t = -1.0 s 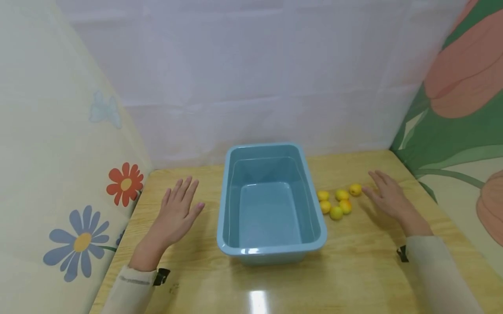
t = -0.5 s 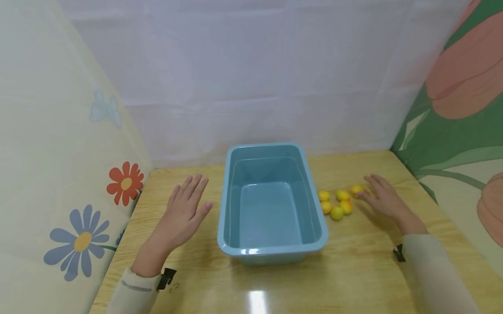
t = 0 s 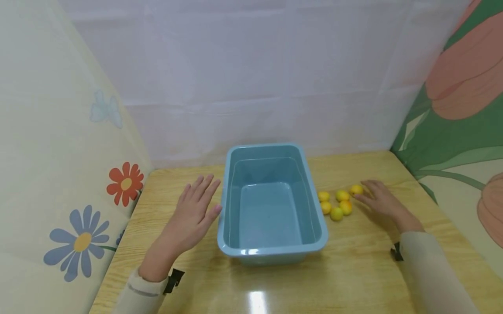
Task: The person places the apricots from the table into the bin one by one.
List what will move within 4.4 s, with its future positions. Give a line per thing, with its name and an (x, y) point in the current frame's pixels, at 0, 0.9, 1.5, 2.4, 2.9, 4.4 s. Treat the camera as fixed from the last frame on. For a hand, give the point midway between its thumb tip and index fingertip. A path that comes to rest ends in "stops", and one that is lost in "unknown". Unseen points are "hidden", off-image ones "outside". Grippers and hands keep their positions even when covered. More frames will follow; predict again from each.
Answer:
yellow apricot: (357, 190) (357, 190) (355, 191) (351, 185) (344, 183) (315, 183)
left hand: (212, 193) (232, 204) (235, 208) stops
right hand: (350, 188) (349, 191) (347, 191) (342, 185) (336, 184) (305, 184)

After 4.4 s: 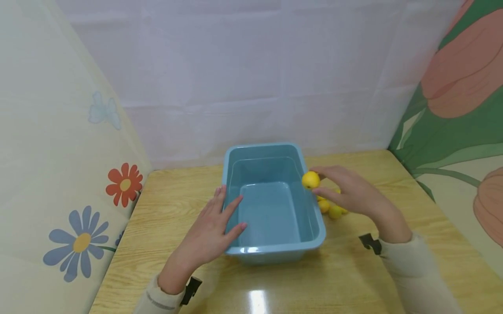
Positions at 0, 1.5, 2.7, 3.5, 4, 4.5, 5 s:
yellow apricot: (311, 180) (257, 230) stops
right hand: (303, 182) (287, 192) (327, 182) (335, 184) (333, 187) (332, 189) (332, 191)

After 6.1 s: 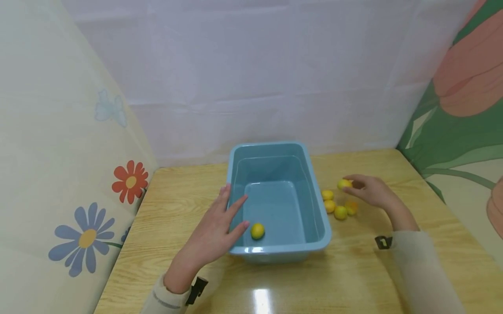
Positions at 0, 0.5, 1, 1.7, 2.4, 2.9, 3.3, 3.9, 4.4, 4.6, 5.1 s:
yellow apricot: (345, 185) (341, 183) (336, 182) (326, 183) (314, 185) (306, 189) (304, 189) (297, 238) (297, 238) (297, 238) hidden
right hand: (334, 183) (330, 182) (326, 181) (316, 182) (303, 186) (294, 189) (292, 190) (298, 187) (315, 184) (318, 183) (326, 187)

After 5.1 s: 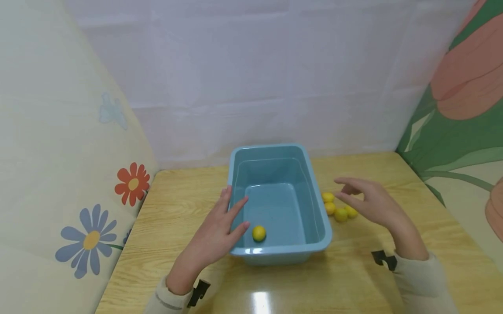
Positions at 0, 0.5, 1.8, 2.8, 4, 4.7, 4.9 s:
yellow-orange apricot: (351, 211) (351, 211) (351, 211) (352, 210) (351, 199) (345, 190) (343, 189)
right hand: (326, 189) (334, 194) (346, 204) (342, 211) (340, 200) (334, 191) (332, 190)

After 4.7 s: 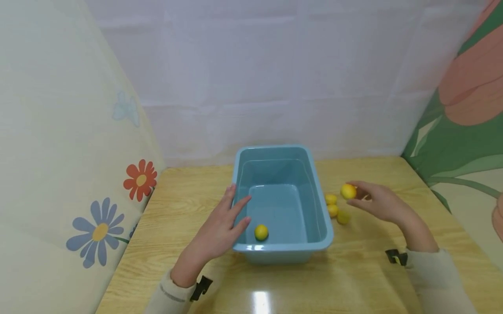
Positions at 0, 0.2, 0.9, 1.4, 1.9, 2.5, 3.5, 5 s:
yellow-orange apricot: (348, 191) (346, 190) (333, 184) (325, 183) (316, 184) (309, 187) (270, 227) (270, 227)
right hand: (338, 193) (335, 191) (322, 186) (314, 185) (305, 187) (299, 190) (304, 188) (334, 198)

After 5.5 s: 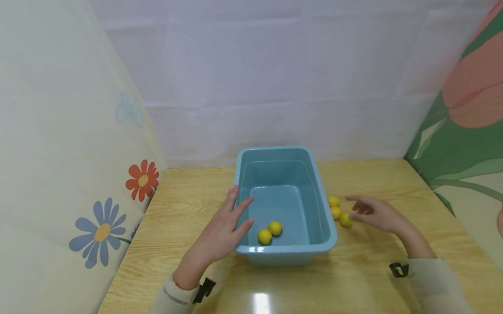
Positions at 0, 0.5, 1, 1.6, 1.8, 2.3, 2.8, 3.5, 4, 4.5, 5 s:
greenish-yellow apricot: (346, 220) (346, 220) (346, 220) (346, 220) (346, 219) (347, 218) (351, 214) (355, 207) (349, 202) (346, 198) (341, 194)
right hand: (340, 207) (340, 213) (339, 217) (337, 218) (336, 220) (338, 219) (342, 216) (344, 209) (340, 203) (336, 199) (329, 194)

